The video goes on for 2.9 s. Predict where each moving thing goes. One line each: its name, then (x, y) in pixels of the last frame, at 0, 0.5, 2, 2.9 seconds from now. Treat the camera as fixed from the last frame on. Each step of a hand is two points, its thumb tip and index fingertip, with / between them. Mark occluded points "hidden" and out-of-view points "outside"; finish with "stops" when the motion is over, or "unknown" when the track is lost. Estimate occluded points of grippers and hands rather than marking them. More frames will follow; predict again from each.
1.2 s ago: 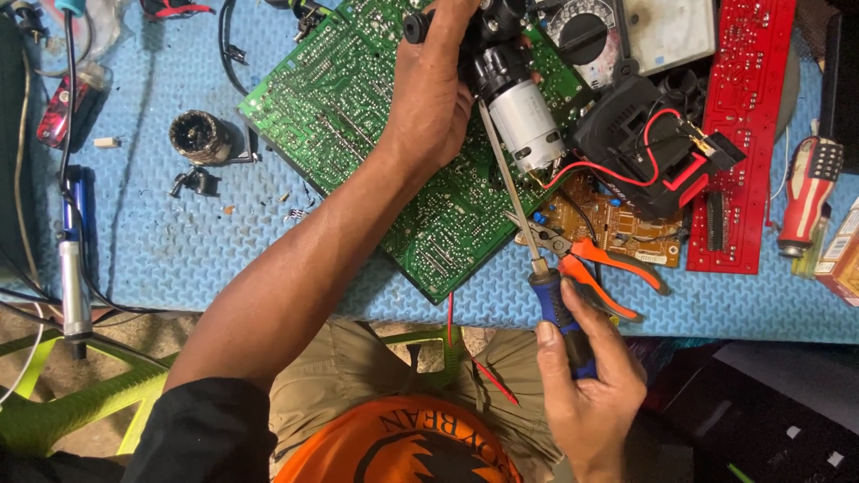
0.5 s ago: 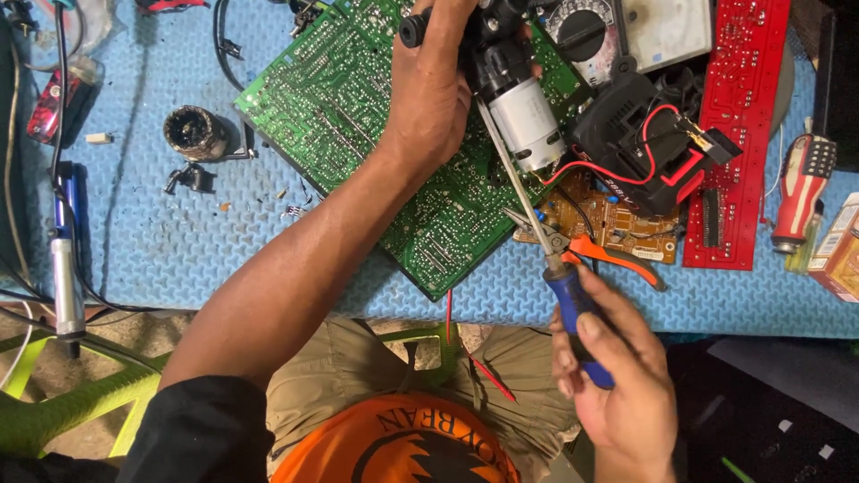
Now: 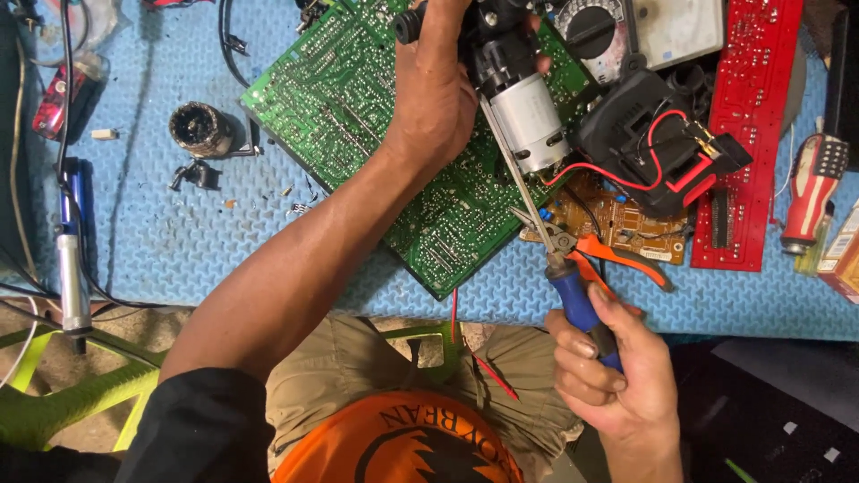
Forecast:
blue-handled screwdriver: (553, 258) (558, 258) (568, 245) (592, 237)
black pump assembly with silver motor: (509, 70) (515, 78) (502, 54) (491, 52)
left hand: outside (482, 2)/(505, 1) outside/(486, 4) outside
right hand: (591, 290)/(567, 287) (567, 305)/(586, 272) (633, 332)/(639, 301) (622, 323)/(656, 327)

